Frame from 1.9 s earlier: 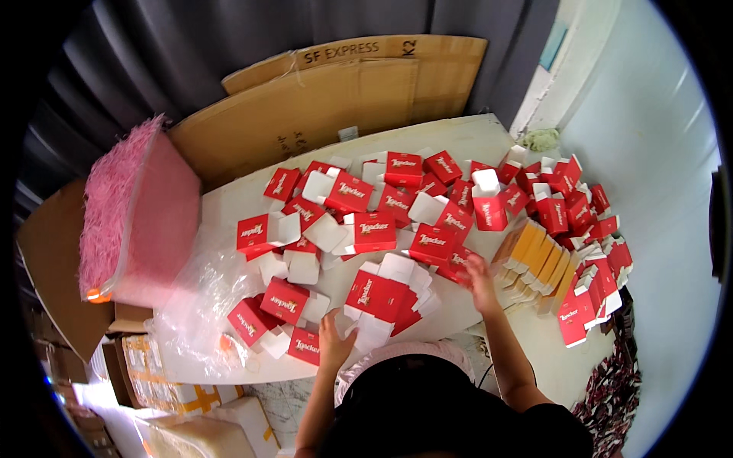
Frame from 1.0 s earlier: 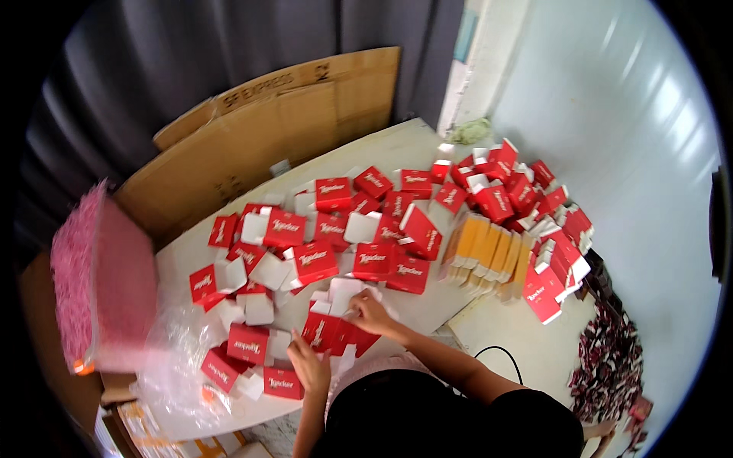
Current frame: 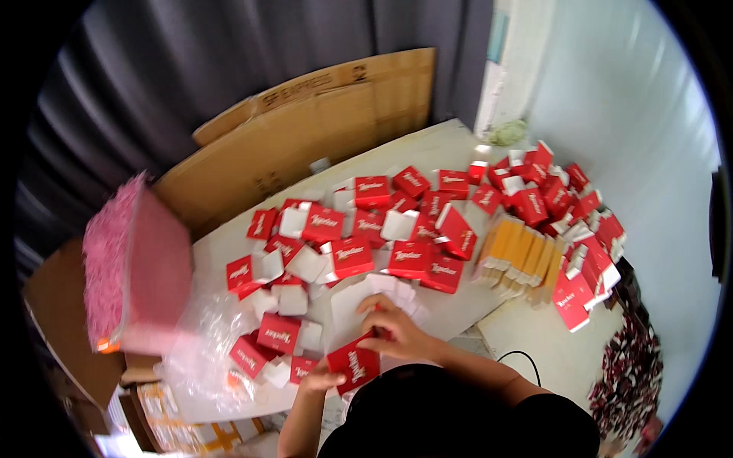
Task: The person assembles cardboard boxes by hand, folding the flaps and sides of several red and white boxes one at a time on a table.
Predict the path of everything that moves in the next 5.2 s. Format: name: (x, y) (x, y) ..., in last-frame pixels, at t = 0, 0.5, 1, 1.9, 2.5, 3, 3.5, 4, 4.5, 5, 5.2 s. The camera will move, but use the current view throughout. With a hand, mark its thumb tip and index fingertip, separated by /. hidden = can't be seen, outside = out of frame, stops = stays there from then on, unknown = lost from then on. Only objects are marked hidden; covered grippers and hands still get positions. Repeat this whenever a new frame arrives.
red and white Loacker box: (354, 362) (358, 345) (340, 359) (345, 371) (358, 370) (373, 366) (378, 344) (349, 370) (347, 370) (365, 341) (426, 258)
left hand: (340, 378)/(358, 341) (355, 338)/(340, 306) (355, 344)/(336, 309) (362, 356)/(362, 325) (365, 357)/(366, 331) (365, 350)/(371, 328) (392, 328)/(399, 294) (379, 334)/(382, 319) (359, 332)/(351, 327) (296, 375)/(282, 365) (293, 387)/(282, 379)
right hand: (363, 344)/(367, 332) (380, 307)/(365, 307) (378, 339)/(392, 336) (377, 341)/(387, 337) (372, 346)/(384, 345) (382, 352)/(388, 345) (416, 314)/(398, 297) (407, 330)/(380, 314) (385, 334)/(380, 306) (385, 332)/(397, 307) (442, 261)/(437, 258)

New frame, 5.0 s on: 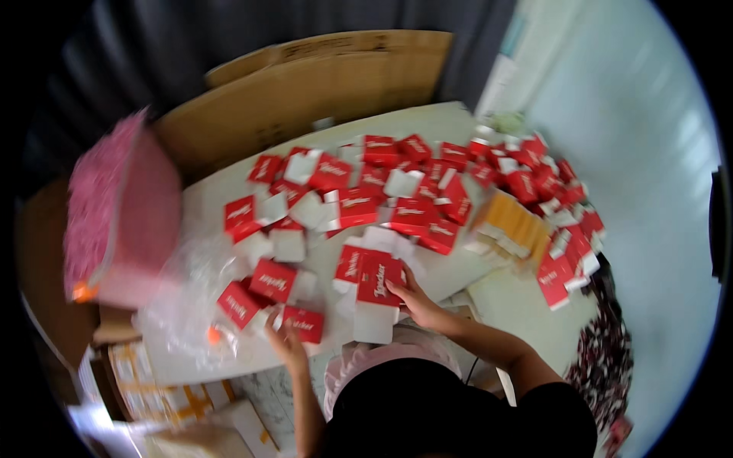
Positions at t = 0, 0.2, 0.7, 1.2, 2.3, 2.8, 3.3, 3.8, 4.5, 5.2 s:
red and white Loacker box: (379, 281) (439, 208) (477, 174) stops
red and white Loacker box: (353, 264) (353, 264) (353, 264) (370, 266) (372, 270) (400, 289) (399, 285) (404, 281) (412, 289) (406, 293)
left hand: (293, 323)/(278, 311) (284, 340)/(272, 330) (319, 334)/(316, 323) (366, 287)/(336, 260) (350, 282)/(357, 270) (384, 315)/(400, 289) (386, 300)/(386, 258) (395, 274)/(402, 245) (418, 273)/(421, 245) (411, 277)/(417, 243)
right hand: (391, 280)/(401, 260) (451, 218)/(442, 219) (450, 268)/(445, 265) (395, 284)/(391, 280) (394, 275)/(399, 246) (410, 284)/(412, 278) (426, 281)/(424, 264) (440, 237)/(431, 223) (440, 276)/(415, 248) (438, 273)/(417, 248)

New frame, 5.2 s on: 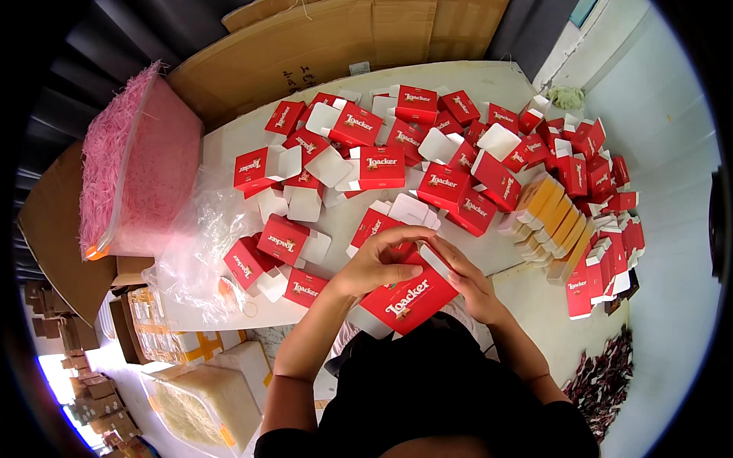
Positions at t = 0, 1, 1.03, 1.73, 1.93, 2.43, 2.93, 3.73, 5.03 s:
red and white Loacker box: (409, 291) (406, 278) (407, 275) (478, 154) stops
red and white Loacker box: (376, 228) (376, 228) (376, 228) (376, 228) (376, 228) (388, 235) (390, 240) (382, 252) (368, 314)
left hand: (418, 275)/(433, 233) (406, 259)/(412, 237) (405, 254)/(411, 234) (290, 270)/(286, 262) (338, 267)/(336, 253) (388, 263)/(356, 224) (378, 255)/(357, 227) (377, 242)/(368, 227) (387, 275)/(395, 244)
right hand: (451, 274)/(432, 239) (420, 272)/(421, 234) (422, 266)/(421, 232) (549, 195)/(558, 187) (453, 241)/(455, 231) (409, 248)/(425, 224) (401, 245)/(423, 216) (418, 237)/(422, 236) (413, 254)/(406, 229)

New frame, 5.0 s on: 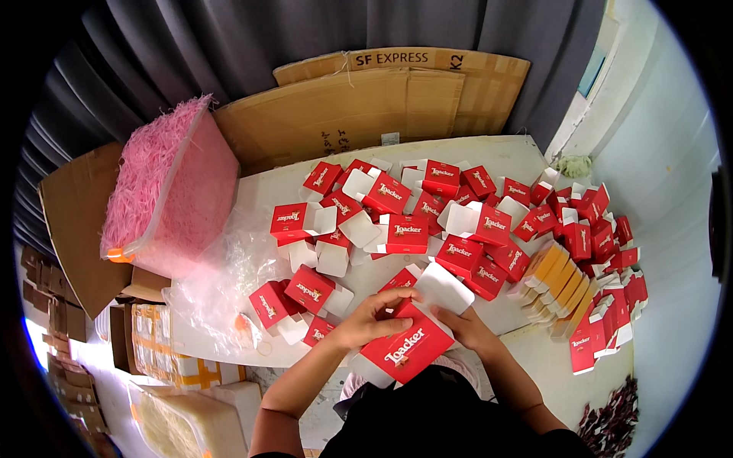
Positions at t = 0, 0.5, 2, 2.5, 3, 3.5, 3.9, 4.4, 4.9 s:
red and white Loacker box: (407, 341) (403, 342) (388, 333) (394, 328) (405, 318) (410, 318) (396, 326) (391, 343) (393, 341)
left hand: (411, 323)/(419, 299) (409, 322)/(411, 282) (401, 322)/(408, 294) (403, 315)/(408, 291) (408, 299)/(411, 275) (405, 302)/(404, 276) (397, 313)/(402, 283) (403, 334)/(415, 300) (395, 324)/(402, 312)
right hand: (433, 308)/(428, 288) (443, 308)/(429, 288) (425, 320)/(414, 294) (421, 320)/(415, 285) (433, 300)/(425, 284) (460, 291)/(430, 282) (432, 303)/(416, 293) (422, 327)/(412, 306) (409, 342)/(415, 299)

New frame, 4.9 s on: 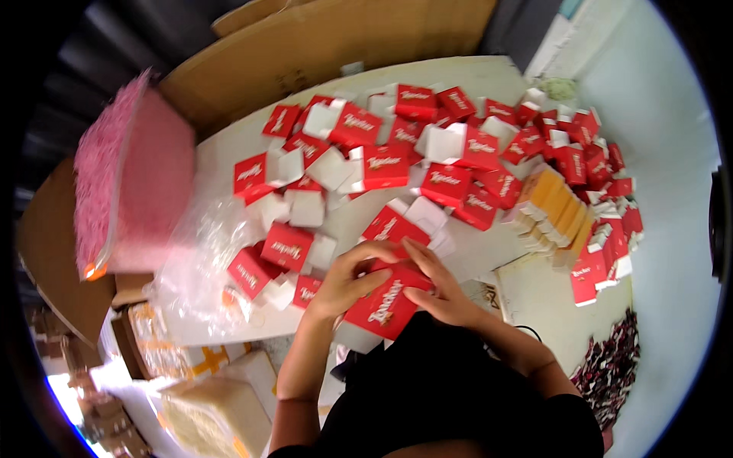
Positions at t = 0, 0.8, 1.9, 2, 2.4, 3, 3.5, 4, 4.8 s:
red and white Loacker box: (387, 301) (573, 165) stops
red and white Loacker box: (394, 231) (394, 231) (376, 276) (378, 282) (397, 297) (395, 306) (391, 307) (390, 299) (463, 217)
left hand: (387, 275)/(393, 260) (362, 255)/(350, 237) (321, 282)/(370, 259) (326, 290)/(388, 258) (373, 311)/(382, 230) (393, 285)/(389, 225) (390, 301)/(399, 240) (390, 287)/(394, 244) (344, 236)/(346, 209)
right hand: (405, 293)/(405, 242) (474, 215)/(473, 208) (428, 246)/(432, 242) (429, 250)/(432, 245) (445, 235)/(450, 216) (441, 279)/(405, 240) (435, 274)/(415, 247) (426, 284)/(409, 248) (495, 211)/(475, 198)

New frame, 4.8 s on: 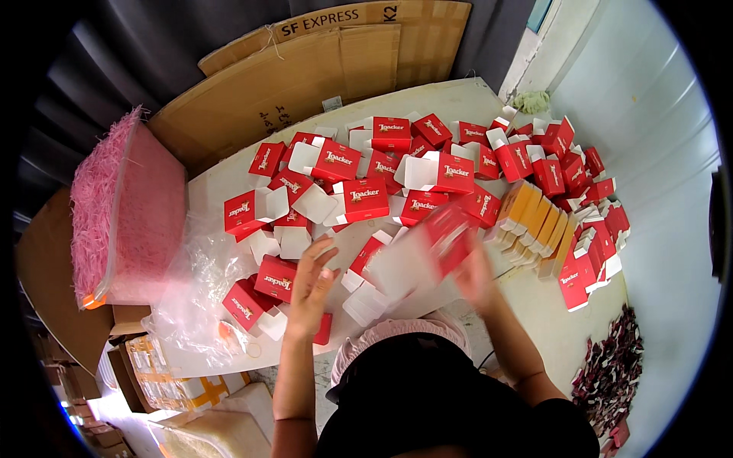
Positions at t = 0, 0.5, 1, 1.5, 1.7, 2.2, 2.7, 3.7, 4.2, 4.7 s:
red and white Loacker box: (441, 240) (497, 182) stops
red and white Loacker box: (369, 259) (369, 259) (377, 268) (318, 295) (216, 301) (267, 332) (314, 337) (225, 342) (234, 344) (245, 348)
left hand: (327, 267)/(329, 241) (363, 295)/(339, 268) (384, 303)/(355, 259) (360, 290)/(357, 271) (364, 295)/(359, 296) (371, 338)/(386, 299) (383, 302)/(362, 238) (382, 307)/(379, 271) (382, 307)/(382, 276) (376, 303)/(377, 285)
right hand: (470, 232)/(451, 222) (418, 266)/(435, 250) (415, 267)/(424, 248) (427, 251)/(433, 243) (405, 272)/(409, 253) (411, 292)/(418, 290) (417, 260)/(395, 233) (403, 297)/(394, 278) (406, 301)/(410, 294) (410, 309)/(405, 303)

